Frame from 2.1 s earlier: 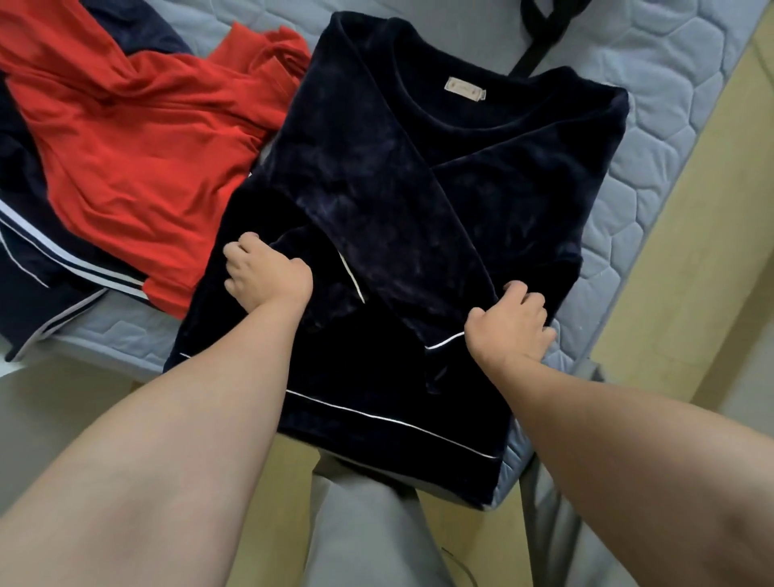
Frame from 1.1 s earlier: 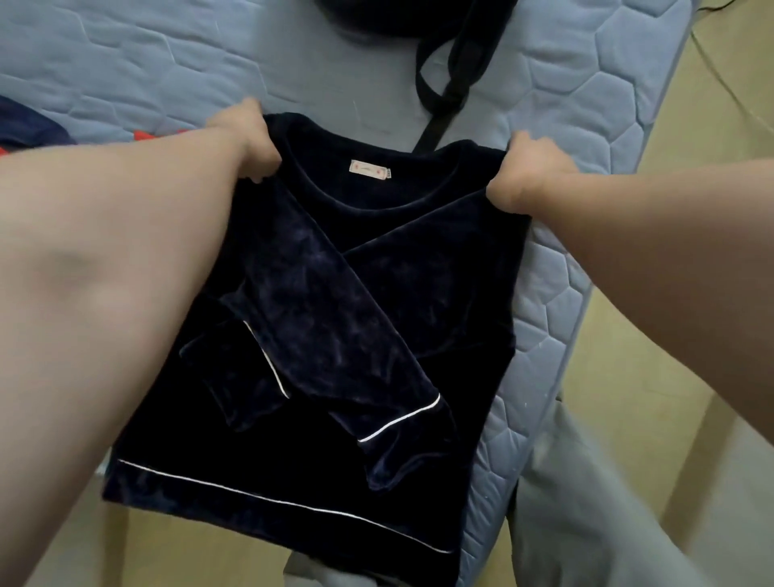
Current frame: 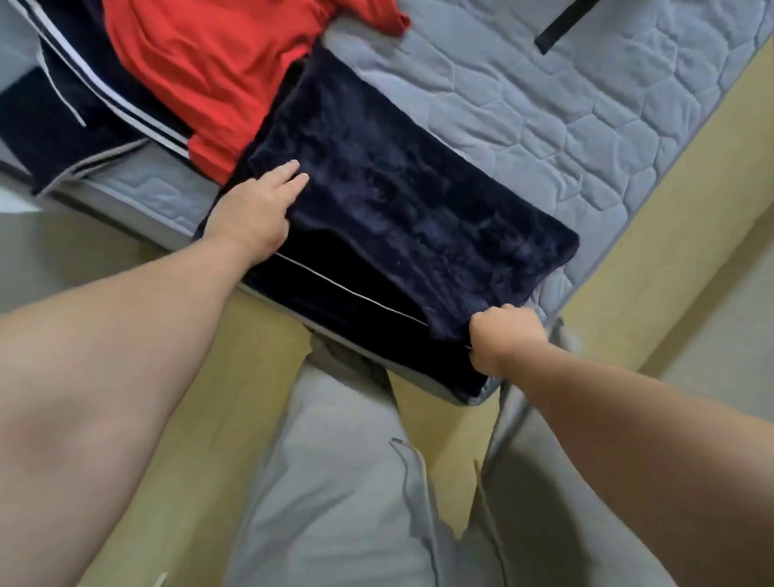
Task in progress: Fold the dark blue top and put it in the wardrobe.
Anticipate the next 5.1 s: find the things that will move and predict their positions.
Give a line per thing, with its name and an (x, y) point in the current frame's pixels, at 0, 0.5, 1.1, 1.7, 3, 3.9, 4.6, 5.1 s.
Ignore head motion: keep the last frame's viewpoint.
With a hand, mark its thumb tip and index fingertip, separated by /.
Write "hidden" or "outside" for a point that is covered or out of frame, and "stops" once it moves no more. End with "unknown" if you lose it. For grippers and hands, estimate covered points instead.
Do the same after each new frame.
dark blue velvet top: (393, 224) (375, 243) (379, 244) (398, 269) (451, 202) (449, 249) (441, 248) (432, 248)
left hand: (273, 220)/(303, 175) (266, 278)/(285, 238) (264, 279)/(278, 246) (333, 169)/(366, 148) (361, 154)/(375, 127) (412, 240)/(400, 222) (343, 247)/(330, 197) (493, 236)/(485, 200)
right hand: (478, 344)/(485, 342) (467, 375)/(465, 354) (414, 378)/(428, 361) (474, 283)/(480, 240) (607, 208)/(616, 174) (518, 251)/(534, 252) (546, 234)/(571, 209) (588, 232)/(613, 216)

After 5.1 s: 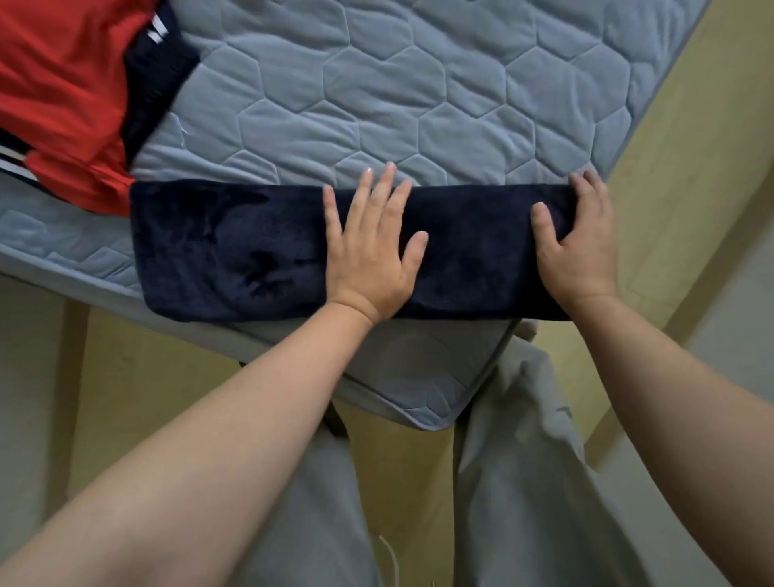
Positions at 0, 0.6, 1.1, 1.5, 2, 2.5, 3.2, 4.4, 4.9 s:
dark blue velvet top: (351, 252) (357, 254) (389, 260) (396, 264) (309, 248) (289, 271) (327, 258) hidden hidden
left hand: (414, 229)/(398, 183) (408, 233)/(389, 192) (348, 242)/(360, 229) unknown
right hand: (542, 206)/(576, 180) (521, 242)/(519, 239) (501, 259)/(515, 245) (424, 294)/(474, 273) (187, 270)/(237, 261) (242, 268)/(232, 274) (401, 209)/(434, 227) unknown

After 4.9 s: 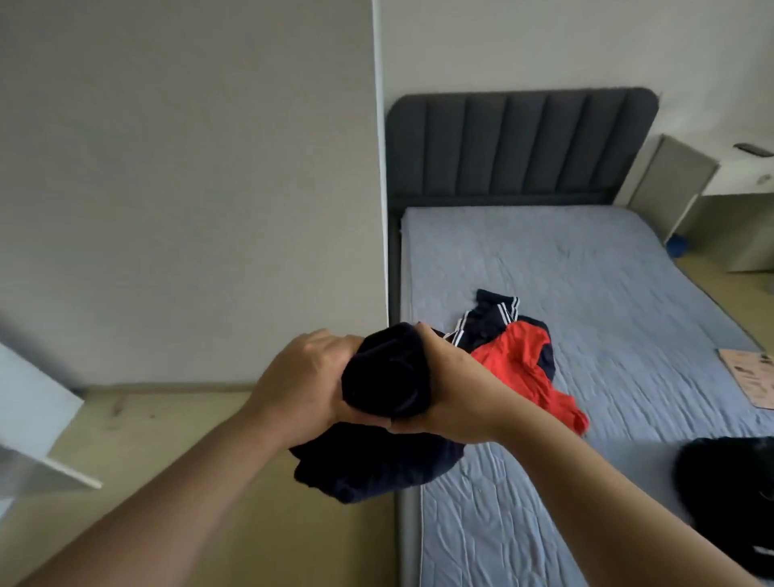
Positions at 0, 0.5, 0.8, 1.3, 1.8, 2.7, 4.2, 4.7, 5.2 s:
dark blue velvet top: (385, 411) outside outside outside hidden hidden hidden hidden hidden
left hand: (397, 425)/(365, 373) outside outside outside unknown
right hand: (380, 427)/(390, 340) outside outside outside unknown

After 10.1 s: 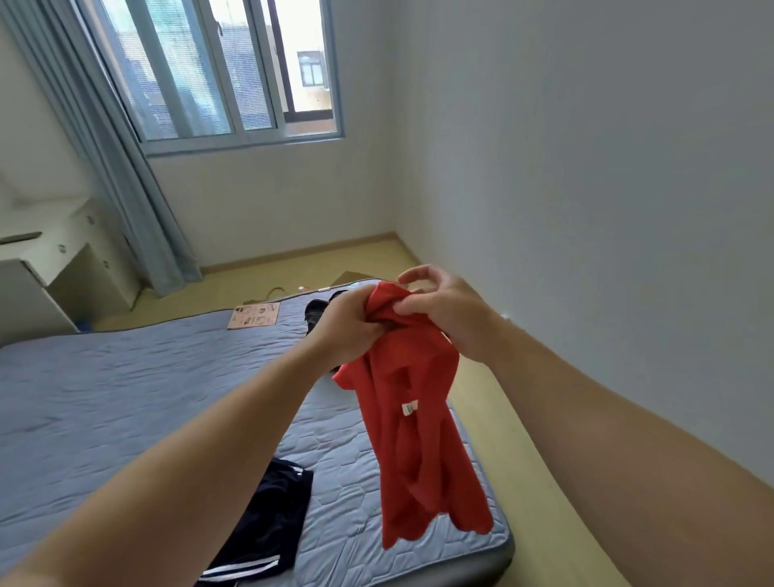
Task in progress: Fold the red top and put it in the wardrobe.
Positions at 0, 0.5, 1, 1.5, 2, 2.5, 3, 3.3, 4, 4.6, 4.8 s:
red polo shirt: (414, 405) (380, 380) (376, 367) (368, 404) (373, 434) (372, 456) (383, 413) (380, 380) (377, 404) (397, 434) (397, 451)
left hand: (390, 327)/(403, 298) (369, 281)/(369, 277) (290, 297)/(312, 278) (261, 296)/(257, 301) (260, 347)/(231, 364) (281, 395)/(246, 402) (271, 369)/(285, 374) (296, 349)/(293, 353) (310, 345)/(292, 367) (324, 409)/(310, 433) (319, 408)/(303, 424)
right hand: (399, 315)/(396, 285) (414, 350)/(417, 374) (403, 290)/(407, 289) (428, 310)/(422, 330) (497, 424)/(444, 388) (496, 349)/(485, 357) (472, 332)/(451, 336) (456, 324)/(446, 332) (446, 320)/(447, 327) (466, 369)/(474, 365) (460, 372)/(466, 370)

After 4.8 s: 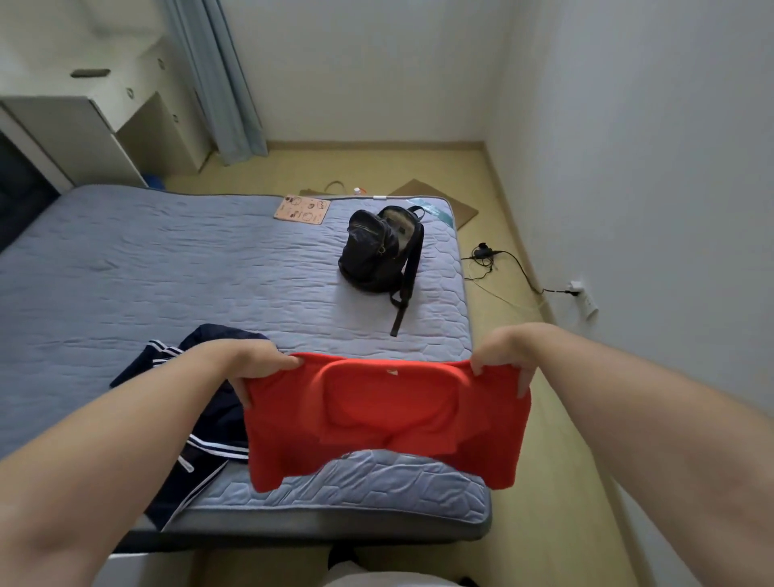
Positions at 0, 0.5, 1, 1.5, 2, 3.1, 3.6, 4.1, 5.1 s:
red polo shirt: (387, 418) (384, 426) (394, 386) (397, 395) (395, 393) (375, 405) (377, 404) (376, 406) (382, 426)
left hand: (299, 363)/(282, 371) (323, 362)/(299, 384) (335, 333)/(319, 349) (412, 357)/(400, 356) (412, 366)/(409, 360) (431, 388)/(429, 394) (430, 387)/(417, 401) (396, 398)/(391, 405) (334, 405)/(326, 412)
right hand: (479, 376)/(489, 372) (458, 357)/(462, 361) (426, 320)/(435, 341) (441, 367)/(445, 364) (453, 376)/(459, 377) (416, 360)/(406, 358) (426, 355)/(414, 351) (410, 350)/(416, 342) (328, 354)/(335, 362)

